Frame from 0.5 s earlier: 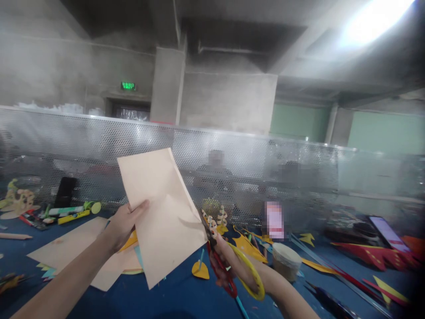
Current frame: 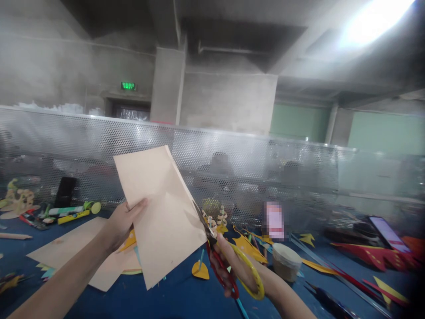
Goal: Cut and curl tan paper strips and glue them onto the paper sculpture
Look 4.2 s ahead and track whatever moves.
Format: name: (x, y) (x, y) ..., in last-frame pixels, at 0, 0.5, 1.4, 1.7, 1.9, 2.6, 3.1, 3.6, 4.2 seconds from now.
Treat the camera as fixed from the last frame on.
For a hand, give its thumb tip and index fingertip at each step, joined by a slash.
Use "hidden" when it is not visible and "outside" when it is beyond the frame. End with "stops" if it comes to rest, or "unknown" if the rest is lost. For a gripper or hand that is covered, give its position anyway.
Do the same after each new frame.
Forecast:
large tan paper sheet: (158, 213) (157, 212) (157, 212) (163, 217) (164, 220) (165, 221) (167, 223) (172, 230) (172, 231)
left hand: (151, 199)/(156, 194) (149, 198)/(155, 194) (150, 199)/(154, 195) (153, 203)/(160, 201) (155, 205)/(161, 202) (156, 205)/(162, 202) (156, 206)/(162, 203) (160, 212)/(165, 207) (160, 216)/(166, 208)
right hand: (214, 230)/(222, 273) (211, 230)/(220, 268) (213, 234)/(220, 264) (217, 233)/(220, 268) (217, 233)/(219, 269) (213, 233)/(226, 265) (212, 233)/(224, 261) (216, 234)/(222, 273) (218, 233)/(223, 273)

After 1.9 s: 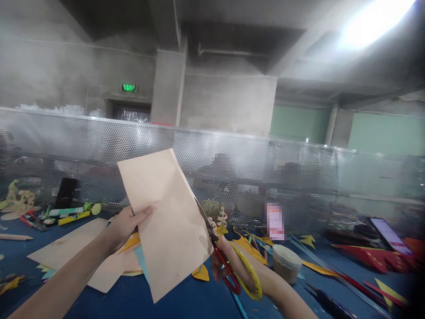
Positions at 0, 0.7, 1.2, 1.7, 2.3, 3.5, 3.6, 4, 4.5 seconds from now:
large tan paper sheet: (164, 221) (166, 222) (167, 224) (172, 231) (172, 232) (172, 235) (173, 236) stops
left hand: (155, 206)/(162, 203) (156, 206)/(162, 203) (156, 207)/(162, 204) (160, 213)/(165, 208) (160, 217)/(166, 209) (159, 212)/(162, 205) (160, 213)/(162, 205) (162, 219)/(169, 211) (162, 219)/(168, 213)
right hand: (217, 234)/(219, 270) (213, 234)/(226, 266) (211, 234)/(224, 262) (216, 235)/(222, 274) (218, 234)/(223, 274) (211, 236)/(222, 270) (212, 237)/(222, 273) (214, 237)/(209, 256) (215, 234)/(210, 255)

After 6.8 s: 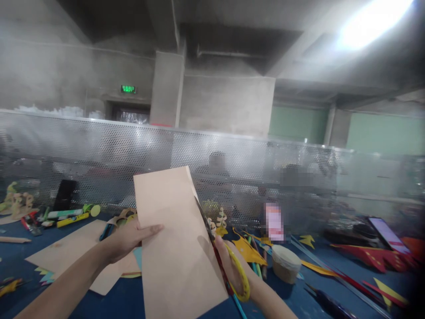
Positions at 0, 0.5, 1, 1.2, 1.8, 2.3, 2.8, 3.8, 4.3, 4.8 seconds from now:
large tan paper sheet: (177, 245) (176, 244) (181, 251) (181, 251) (182, 253) (180, 256) (181, 257) (176, 257) (179, 258) (180, 258)
left hand: (162, 225)/(170, 219) (159, 213)/(165, 207) (163, 223)/(171, 215) (164, 226)/(171, 218) (162, 220)/(168, 215) (164, 221)/(170, 212) (162, 222)/(170, 215) (163, 224)/(172, 217) (163, 229)/(173, 222) (163, 230)/(171, 221)

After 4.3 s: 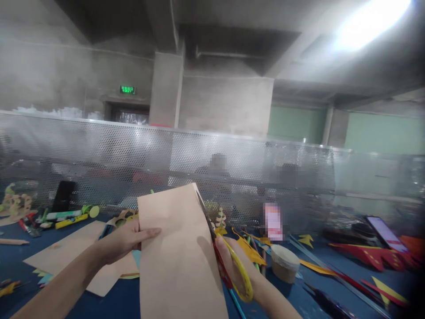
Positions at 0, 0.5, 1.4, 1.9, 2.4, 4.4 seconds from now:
large tan paper sheet: (178, 259) (179, 259) (178, 262) (180, 264) (180, 264) (105, 289)
scissors with red and yellow handles: (220, 246) (221, 246) (222, 247) (220, 244) (220, 245) (255, 241)
left hand: (162, 230)/(171, 223) (161, 231)/(170, 222) (161, 222)/(169, 217) (162, 223)/(170, 217) (163, 224)/(170, 215) (128, 216)/(126, 207)
right hand: (212, 233)/(218, 262) (213, 233)/(211, 265) (215, 233)/(218, 257) (213, 234)/(219, 259) (211, 236)/(220, 263) (263, 210)/(248, 251)

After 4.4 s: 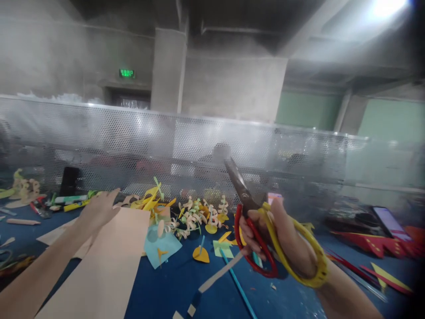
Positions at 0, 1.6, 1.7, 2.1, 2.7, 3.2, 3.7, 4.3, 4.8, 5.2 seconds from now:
scissors with red and yellow handles: (260, 226) (265, 285) stops
long tan paper strip: (221, 272) (228, 272) (236, 284) (200, 286) (204, 280) (189, 258) (194, 285) (181, 280) (179, 280) (176, 282)
left hand: (130, 201)/(129, 192) (202, 292)/(194, 294) (203, 297)/(195, 300) (199, 289)/(194, 295) (186, 297)/(188, 303) (185, 275)/(184, 266) (183, 251)/(178, 246) (185, 252)/(182, 242) (187, 253)/(183, 241) (187, 258)/(185, 246)
right hand: (272, 195)/(253, 236) (253, 241)/(253, 240) (253, 238)/(255, 243) (205, 291)/(199, 295) (214, 282)/(208, 287) (197, 271)/(199, 284) (182, 253)/(194, 251) (184, 243)/(190, 255) (190, 261)/(187, 260) (192, 252)/(188, 253)

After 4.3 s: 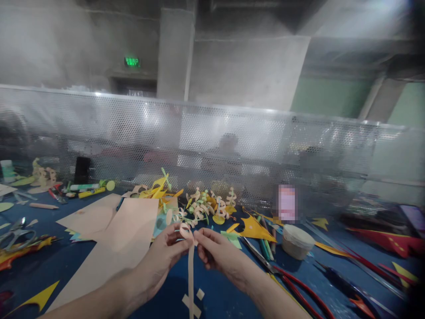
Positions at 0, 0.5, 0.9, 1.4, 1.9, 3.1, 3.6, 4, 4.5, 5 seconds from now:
long tan paper strip: (191, 266) (189, 266) (185, 268) (196, 266) (199, 271) (197, 277) (197, 273) (179, 276) (168, 278) (189, 276)
left hand: (195, 241)/(192, 230) (196, 241)/(192, 230) (197, 246)/(194, 235) (195, 238)/(201, 235) (187, 238)/(197, 239) (195, 251)/(191, 246) (199, 246)/(196, 241) (194, 243)/(191, 238) (194, 245)/(193, 242) (196, 244)/(192, 246)
right hand: (193, 231)/(199, 243) (200, 249)/(196, 247) (201, 240)/(197, 241) (198, 245)/(194, 246) (190, 243)/(196, 239) (194, 247)/(196, 249) (196, 240)/(198, 244) (204, 253)/(194, 241) (195, 243)/(189, 247) (196, 241)/(191, 245)

